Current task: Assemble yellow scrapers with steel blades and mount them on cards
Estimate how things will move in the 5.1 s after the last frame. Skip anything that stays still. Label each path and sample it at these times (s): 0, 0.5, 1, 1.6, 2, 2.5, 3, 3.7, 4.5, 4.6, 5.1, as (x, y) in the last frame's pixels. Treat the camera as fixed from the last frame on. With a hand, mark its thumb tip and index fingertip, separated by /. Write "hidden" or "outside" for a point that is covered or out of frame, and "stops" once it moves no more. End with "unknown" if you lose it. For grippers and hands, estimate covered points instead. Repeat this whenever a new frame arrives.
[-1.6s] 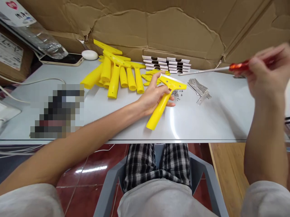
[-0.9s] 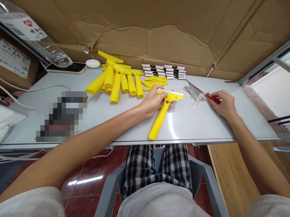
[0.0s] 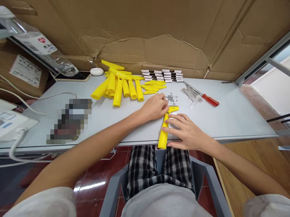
assembled yellow scraper: (165, 124) (171, 114) (172, 114) (172, 114) (172, 114) (172, 114) (172, 114) (172, 114) (171, 112) (171, 115) (173, 112)
black and white packaging card: hidden hidden hidden hidden hidden (175, 69) (168, 91) (170, 94) (179, 133) (175, 149) (180, 131)
left hand: (168, 106)/(164, 111) (169, 103)/(166, 104) (158, 119)/(156, 107) (158, 122)/(157, 112) (158, 122)/(157, 112) (158, 122)/(157, 112) (159, 89)/(157, 86) (162, 96)/(162, 90) (163, 104)/(166, 100) (163, 104)/(165, 101) (163, 103)/(164, 103)
right hand: (168, 144)/(162, 130) (176, 130)/(168, 120) (185, 123)/(183, 108) (183, 122)/(181, 112) (180, 74)/(180, 69) (181, 71)/(179, 69) (177, 92)/(176, 91) (178, 99)/(178, 93) (188, 145)/(196, 145) (186, 157)/(195, 157) (188, 141)/(195, 145)

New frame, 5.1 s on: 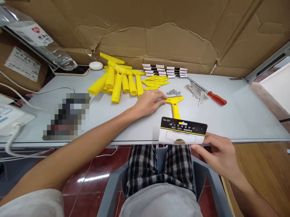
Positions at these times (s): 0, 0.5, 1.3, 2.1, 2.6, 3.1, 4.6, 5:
assembled yellow scraper: (176, 111) (176, 109) (178, 112) (178, 113) (178, 112) (177, 107) (174, 104) (181, 106)
black and white packaging card: (183, 132) (187, 131) (188, 131) (182, 136) (187, 133) (189, 125) (189, 123) (204, 122)
left hand: (165, 101)/(166, 100) (162, 99)/(164, 98) (165, 102)/(167, 101) (164, 104)/(165, 103) (164, 105)/(164, 103) (166, 107)/(165, 107) (167, 105)/(169, 103) (168, 100)/(168, 98)
right hand: (191, 144)/(199, 149) (195, 139)/(200, 142) (199, 135)/(201, 137) (195, 138)/(196, 139) (197, 135)/(199, 137) (199, 130)/(200, 132) (198, 120)/(199, 122) (209, 129)/(212, 130)

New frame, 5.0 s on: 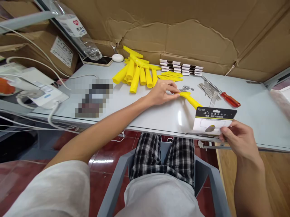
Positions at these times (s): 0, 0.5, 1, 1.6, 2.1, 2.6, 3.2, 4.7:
assembled yellow scraper: (193, 102) (194, 103) (189, 107) (190, 108) (188, 109) (193, 99) (194, 117) (188, 111)
black and white packaging card: (214, 121) (210, 115) (198, 123) (200, 126) (194, 119) (191, 115) (192, 112) (185, 98)
left hand: (181, 96)/(181, 94) (180, 93)/(176, 93) (177, 95)/(177, 95) (176, 99)/(179, 99) (178, 99)/(180, 100) (179, 109)/(188, 104) (183, 118)/(188, 117) (177, 103)/(181, 99)
right hand: (218, 127)/(220, 130) (216, 117)/(214, 119) (205, 115)/(204, 120) (208, 121)/(207, 123) (198, 120)/(207, 130) (197, 123)/(204, 114) (193, 129)/(196, 118) (189, 131)/(193, 131)

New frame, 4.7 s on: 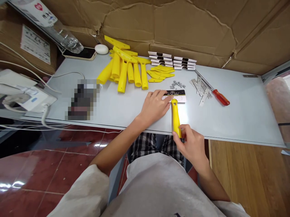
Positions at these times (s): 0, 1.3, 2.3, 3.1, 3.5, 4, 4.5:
assembled yellow scraper: (175, 113) (175, 113) (193, 125) (239, 103) (236, 96) (231, 86) (231, 86)
black and white packaging card: (175, 96) (173, 96) (190, 107) (238, 88) (235, 82) (231, 73) (231, 73)
left hand: (167, 102)/(172, 98) (162, 113)/(160, 98) (161, 112)/(158, 99) (161, 112)/(159, 99) (161, 112)/(159, 99) (159, 86)/(156, 82) (140, 73)/(133, 68)
right hand: (176, 131)/(180, 131) (178, 110)/(179, 103) (191, 118)/(190, 111) (237, 95)/(238, 91) unknown

